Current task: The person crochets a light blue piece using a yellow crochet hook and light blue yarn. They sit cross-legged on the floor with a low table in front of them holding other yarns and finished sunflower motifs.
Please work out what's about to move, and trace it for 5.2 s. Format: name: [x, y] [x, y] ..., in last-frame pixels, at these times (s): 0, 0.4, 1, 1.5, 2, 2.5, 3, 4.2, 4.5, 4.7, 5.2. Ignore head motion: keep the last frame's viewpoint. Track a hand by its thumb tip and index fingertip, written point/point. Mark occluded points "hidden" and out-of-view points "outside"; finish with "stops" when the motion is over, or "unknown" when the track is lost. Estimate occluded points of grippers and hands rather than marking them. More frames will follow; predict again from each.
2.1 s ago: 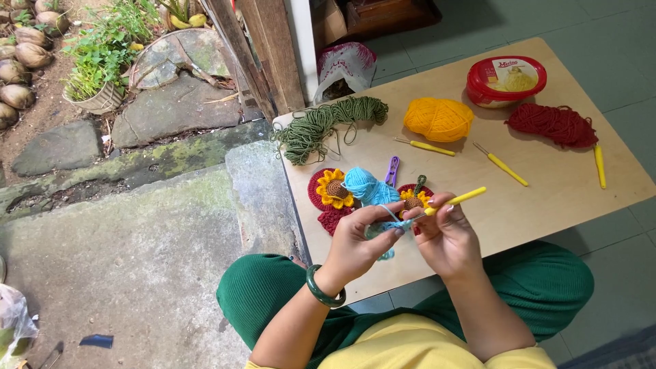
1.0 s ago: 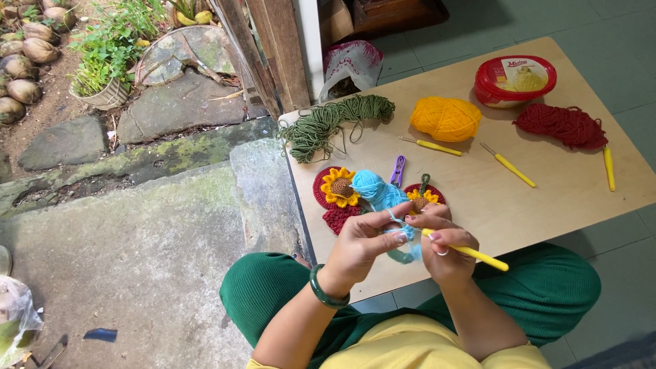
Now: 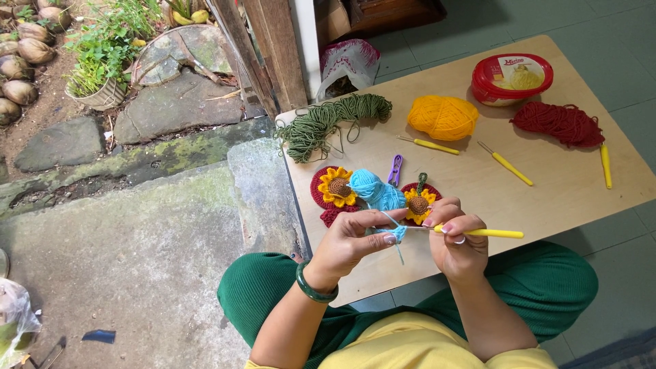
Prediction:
yellow crochet hook: [464, 232] [447, 237] [451, 223] [450, 244] [466, 229] [448, 221] [464, 220] [464, 217] [454, 206] [451, 210] [467, 220]
light blue crochet piece: [394, 234] [400, 233] [406, 231] [406, 234] [386, 239] [397, 222] [392, 237] [393, 225] [395, 230] [398, 229] [405, 236]
light blue yarn ball: [375, 191] [375, 191] [385, 194] [384, 197] stops
left hand: [404, 244]/[408, 218] [414, 243]/[414, 219] [411, 239]/[406, 189] [408, 230]/[400, 190] [396, 230]/[393, 198] [398, 227]/[398, 193] [398, 233]/[399, 218] [392, 225]/[399, 211] [404, 233]/[405, 216] [410, 237]/[411, 216] [400, 246]/[405, 204]
right hand: [453, 235]/[449, 236] [431, 236]/[430, 233] [444, 226]/[433, 221] [424, 240]/[421, 239] [449, 233]/[447, 231] [435, 222]/[423, 220] [453, 226]/[438, 224] [457, 222]/[438, 221] [457, 210]/[442, 209] [451, 216]/[440, 213] [462, 227]/[450, 226]

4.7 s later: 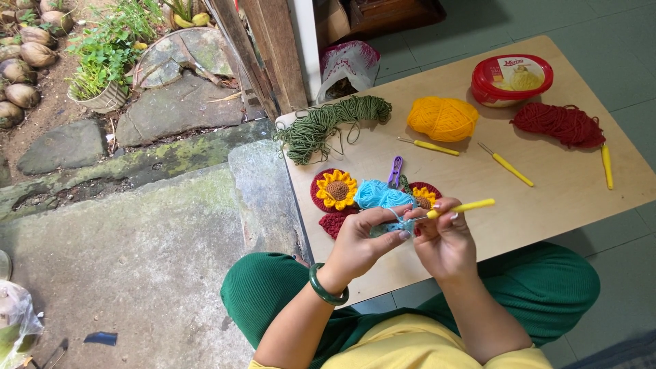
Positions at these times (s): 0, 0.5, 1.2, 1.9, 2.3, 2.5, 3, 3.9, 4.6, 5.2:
yellow crochet hook: [451, 210] [466, 220] [456, 245] [469, 240] [468, 226] [451, 232] [452, 254] [444, 235] [466, 218] [429, 262]
light blue crochet piece: [398, 229] [405, 235] [403, 230] [401, 234] [398, 237] [401, 233] [404, 245] [397, 228] [396, 232] [401, 226]
left hand: [410, 237]/[410, 215] [400, 245]/[405, 204] [407, 234]/[404, 197] [399, 239]/[399, 200] [399, 239]/[401, 205] [403, 238]/[403, 202] [409, 242]/[408, 201] [401, 231]/[398, 195] [395, 232]/[401, 210] [407, 232]/[405, 200]
right hand: [451, 215]/[440, 213] [461, 227]/[450, 226] [437, 244]/[425, 240] [455, 243]/[446, 241] [460, 235]/[454, 231] [432, 235]/[425, 232] [431, 251]/[424, 253] [429, 233]/[419, 234] [456, 224]/[441, 224] [410, 249]/[409, 249]

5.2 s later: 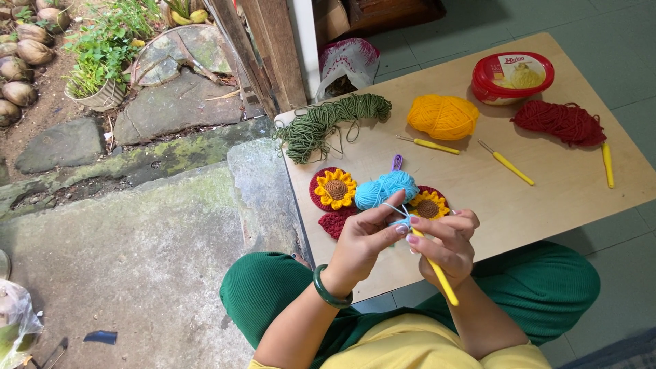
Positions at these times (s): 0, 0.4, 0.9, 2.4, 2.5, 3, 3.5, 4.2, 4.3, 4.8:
yellow crochet hook: [429, 260] [471, 227] [456, 204] [465, 235] [465, 234] [459, 217] [472, 219] [453, 255] [461, 240] [468, 229]
light blue crochet piece: [401, 224] [397, 230] [394, 229] [396, 231] [395, 231] [395, 233] [411, 233] [405, 244] [401, 236] [389, 238]
light blue yarn ball: [385, 191] [385, 191] [385, 191] [385, 191] [385, 191] [385, 191] [379, 198] [381, 204] stops
left hand: [407, 230]/[405, 198] [395, 232]/[402, 203] [403, 233]/[407, 202] [402, 236]/[403, 204] [399, 235]/[401, 205] [404, 239]/[407, 217] [396, 243]/[394, 189] [409, 240]/[398, 186] [402, 232]/[386, 180] [396, 235]/[391, 185]
right hand: [411, 248]/[409, 248] [456, 230]/[442, 228] [454, 211]/[440, 208] [448, 241]/[439, 237] [448, 240]/[439, 237] [454, 223]/[446, 222] [463, 225]/[452, 226] [426, 251]/[426, 250] [437, 239]/[434, 241] [457, 234]/[450, 232]

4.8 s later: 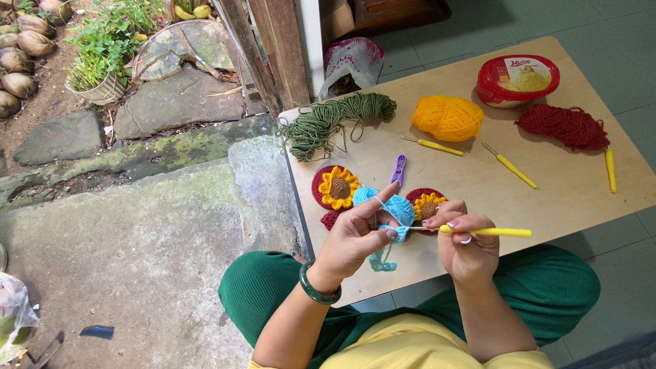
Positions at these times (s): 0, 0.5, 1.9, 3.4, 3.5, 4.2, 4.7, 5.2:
yellow crochet hook: [470, 231] [449, 234] [461, 258] [439, 264] [433, 271] [470, 239] [458, 227] [459, 219]
light blue crochet piece: [392, 238] [393, 228] [404, 239] [397, 229] [401, 231] [395, 237] [400, 235] [411, 232]
left hand: [398, 235]/[394, 185] [399, 229]/[400, 194] [407, 248]/[410, 201] [408, 232]/[410, 213] [416, 233]/[410, 193] [405, 239]/[408, 207] [413, 244]/[414, 212] [410, 244]/[409, 197]
right hand: [460, 235]/[453, 233] [431, 230]/[417, 230] [436, 259]/[426, 253] [418, 251]/[416, 249] [410, 247]/[411, 253] [453, 246]/[444, 244] [452, 233]/[444, 228] [458, 223]/[443, 220]

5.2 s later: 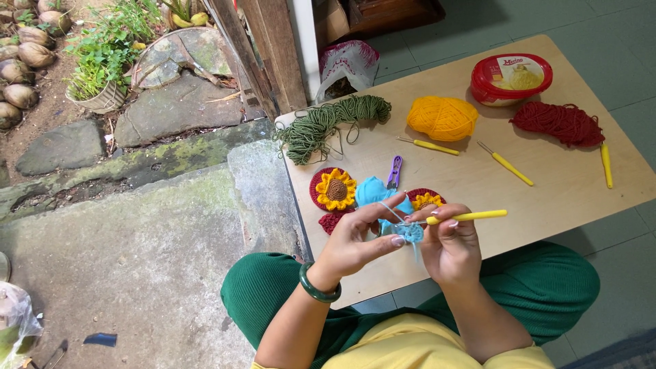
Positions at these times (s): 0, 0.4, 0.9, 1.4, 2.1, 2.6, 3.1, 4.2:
yellow crochet hook: [455, 218] [431, 266] [465, 237] [464, 216] [456, 209] [463, 221] [464, 227] [457, 252]
light blue crochet piece: [407, 233] [406, 234] [396, 234] [391, 230] [391, 223] [386, 224] [392, 223] [383, 222]
left hand: [406, 245]/[404, 198] [415, 236]/[406, 194] [399, 237]/[394, 194] [397, 237]/[397, 197] [398, 227]/[401, 208] [392, 226]/[395, 215] [386, 222]/[392, 210] [391, 226]/[391, 214]
right hand: [453, 223]/[439, 220] [410, 247]/[412, 251] [448, 239]/[440, 236] [459, 224]/[451, 220] [453, 214]/[442, 212] [450, 223]/[434, 222] [443, 228]/[428, 227] [427, 245]/[420, 237]

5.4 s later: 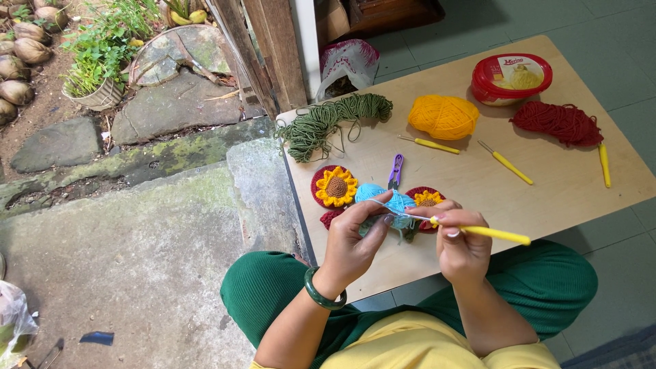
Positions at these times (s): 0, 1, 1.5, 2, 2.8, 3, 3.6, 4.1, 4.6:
yellow crochet hook: [468, 229] [445, 256] [451, 253] [468, 241] [449, 228] [452, 250] [457, 242] [455, 227] [463, 233]
light blue crochet piece: [387, 221] [388, 220] [405, 225] [392, 223] [398, 226] [397, 227] [397, 232] [392, 234] [388, 239]
left hand: [389, 218]/[393, 212] [391, 217]/[393, 211] [408, 233]/[401, 194] [389, 225]/[391, 199] [400, 230]/[403, 209] [402, 226]/[402, 216] [410, 236]/[401, 190] [405, 244]/[403, 193] [397, 251]/[407, 202]
right hand: [451, 230]/[434, 225] [419, 244]/[415, 238] [427, 238]/[421, 230] [449, 244]/[433, 235] [439, 231]/[430, 228] [435, 245]/[425, 240] [442, 240]/[437, 241] [452, 230]/[446, 229] [453, 237]/[444, 238]

